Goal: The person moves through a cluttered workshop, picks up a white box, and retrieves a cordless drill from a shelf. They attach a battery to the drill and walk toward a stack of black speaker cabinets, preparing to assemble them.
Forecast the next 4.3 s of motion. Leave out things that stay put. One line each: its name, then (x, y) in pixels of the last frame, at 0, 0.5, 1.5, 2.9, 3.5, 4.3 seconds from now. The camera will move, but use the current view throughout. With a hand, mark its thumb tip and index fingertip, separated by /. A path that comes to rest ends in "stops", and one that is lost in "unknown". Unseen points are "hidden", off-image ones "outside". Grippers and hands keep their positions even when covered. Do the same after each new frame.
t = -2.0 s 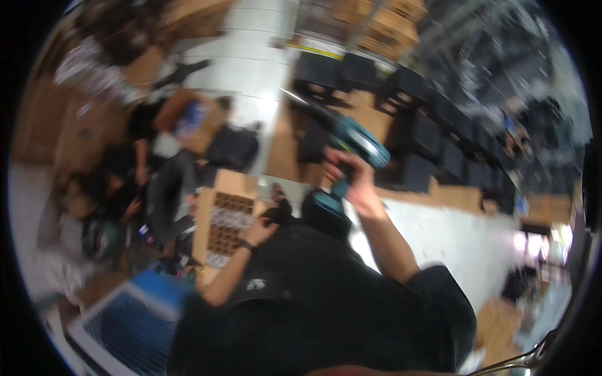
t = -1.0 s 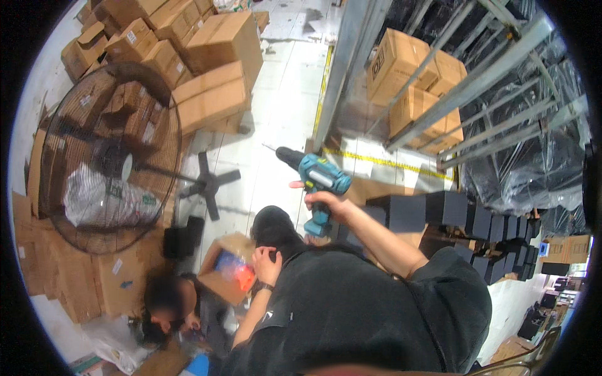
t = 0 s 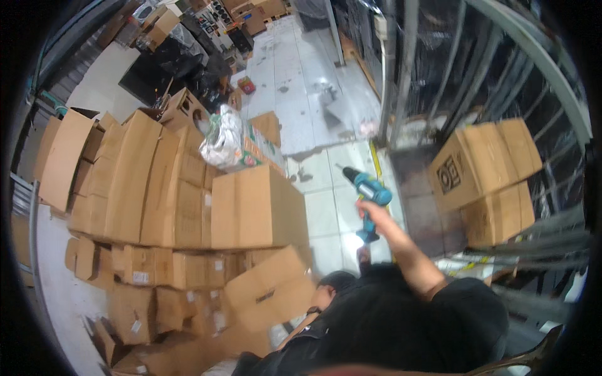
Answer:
teal cordless drill: (371, 191) (365, 144) (310, 38) (275, 26) (250, 14) (253, 18)
black drill battery pack: (338, 270) (301, 175) (268, 83) hidden hidden (232, 39)
left hand: (333, 292)/(330, 291) (303, 176)/(301, 178) (277, 78)/(274, 81) (241, 44)/(240, 48) (235, 34)/(234, 37) (232, 36)/(233, 41)
right hand: (357, 203)/(358, 204) (364, 150)/(368, 145) (309, 42)/(311, 39) (274, 27)/(276, 27) (250, 15)/(250, 16) (253, 18)/(255, 17)

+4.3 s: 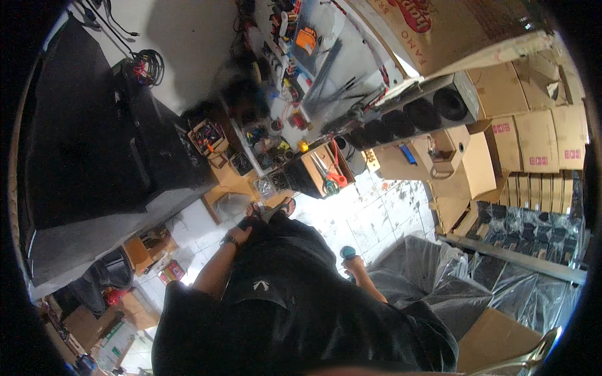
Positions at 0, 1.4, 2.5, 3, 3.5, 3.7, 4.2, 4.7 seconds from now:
teal cordless drill: (348, 255) (324, 296) (329, 304) (328, 295) (321, 271) (312, 250) (306, 157) (264, 96)
black drill battery pack: (246, 224) (236, 68) (238, 66) (231, 64) (230, 77) (231, 77) (212, 72) (171, 196)
left hand: (254, 228)/(238, 231) (242, 65)/(234, 68) (246, 65)/(233, 68) (237, 64)/(227, 69) (217, 78)/(222, 80) (217, 76)/(225, 77) (193, 63)/(219, 54) (131, 205)/(157, 157)
right hand: (343, 261)/(345, 264) (313, 295)/(320, 295) (315, 305)/(326, 308) (315, 293)/(328, 297) (310, 284)/(320, 281) (303, 260)/(310, 259) (289, 175)/(290, 163) (269, 101)/(223, 87)

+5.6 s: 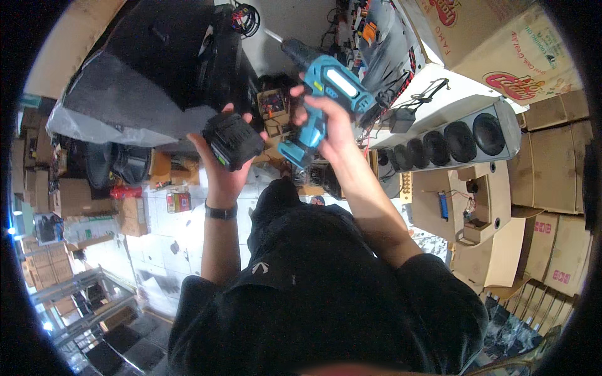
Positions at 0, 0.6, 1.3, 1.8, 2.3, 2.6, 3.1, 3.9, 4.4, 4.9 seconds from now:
teal cordless drill: (329, 86) (339, 64) outside outside outside (293, 4) (299, 1) (299, 107) (244, 195) (198, 289)
black drill battery pack: (232, 140) (260, 62) (251, 39) (253, 42) (256, 46) (259, 52) (254, 44) (284, 151) (267, 261) (241, 324)
left hand: (190, 134)/(231, 109) (247, 44)/(267, 42) (242, 19)/(261, 21) (248, 20)/(264, 25) (254, 23)/(269, 27) (255, 27)/(273, 31) (246, 30)/(273, 37) (244, 92)/(260, 89) (186, 205)/(200, 205) (177, 305)/(183, 296)
right hand: (311, 101)/(302, 82) (324, 70)/(323, 53) outside outside (272, 5)/(277, 4) (267, 10)/(272, 6) (275, 7)/(278, 4) (280, 126)/(281, 121) (246, 219)/(225, 210) (202, 307)/(197, 300)

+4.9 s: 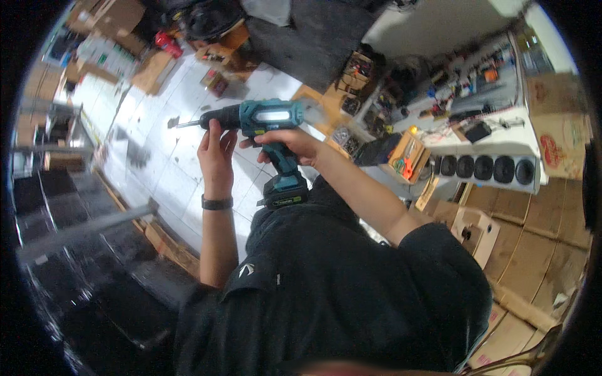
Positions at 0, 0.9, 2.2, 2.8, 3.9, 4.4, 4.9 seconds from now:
teal cordless drill: (266, 120) (181, 188) (207, 203) (187, 224) (194, 219) (192, 212) (179, 198)
black drill battery pack: (285, 193) (219, 243) hidden hidden hidden (205, 235) (205, 245)
left hand: (210, 124)/(224, 122) (147, 205)/(160, 191) (171, 200)/(189, 178) (185, 234)/(173, 200) (151, 213)/(163, 193) (154, 210)/(161, 193) (138, 196)/(148, 184)
right hand: (259, 138)/(248, 134) (176, 213)/(178, 204) (207, 212)/(192, 188) (192, 225)/(166, 203) (194, 222)/(174, 197) (189, 228)/(171, 201) (182, 226)/(177, 215)

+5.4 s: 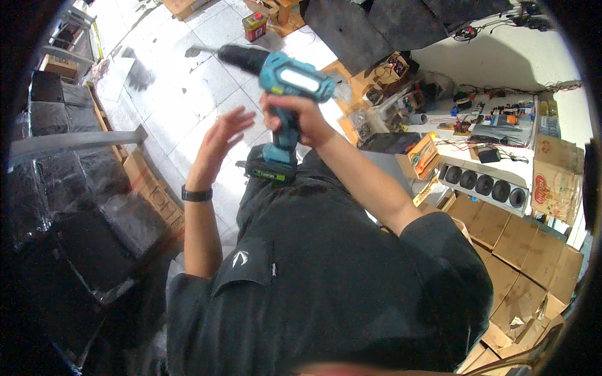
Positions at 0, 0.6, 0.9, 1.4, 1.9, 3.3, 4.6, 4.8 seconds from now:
teal cordless drill: (287, 83) (313, 73) (317, 78) (335, 87) (338, 91) (385, 212) stops
black drill battery pack: (270, 168) (265, 137) (252, 133) (139, 160) (169, 136) (411, 86) (413, 73) (421, 70)
left hand: (224, 119)/(243, 108) (224, 129)/(252, 115) (210, 109)/(235, 112) (112, 144)/(132, 135) (134, 109)/(163, 109) (417, 76)/(418, 90) (417, 71)/(412, 70) (424, 73)/(418, 71)
right hand: (274, 100)/(264, 107) (299, 74)/(290, 73) (298, 78)/(290, 75) (325, 90)/(316, 89) (325, 97)/(314, 95) (381, 218)/(392, 211) (378, 207)/(383, 208) (376, 208)/(378, 211)

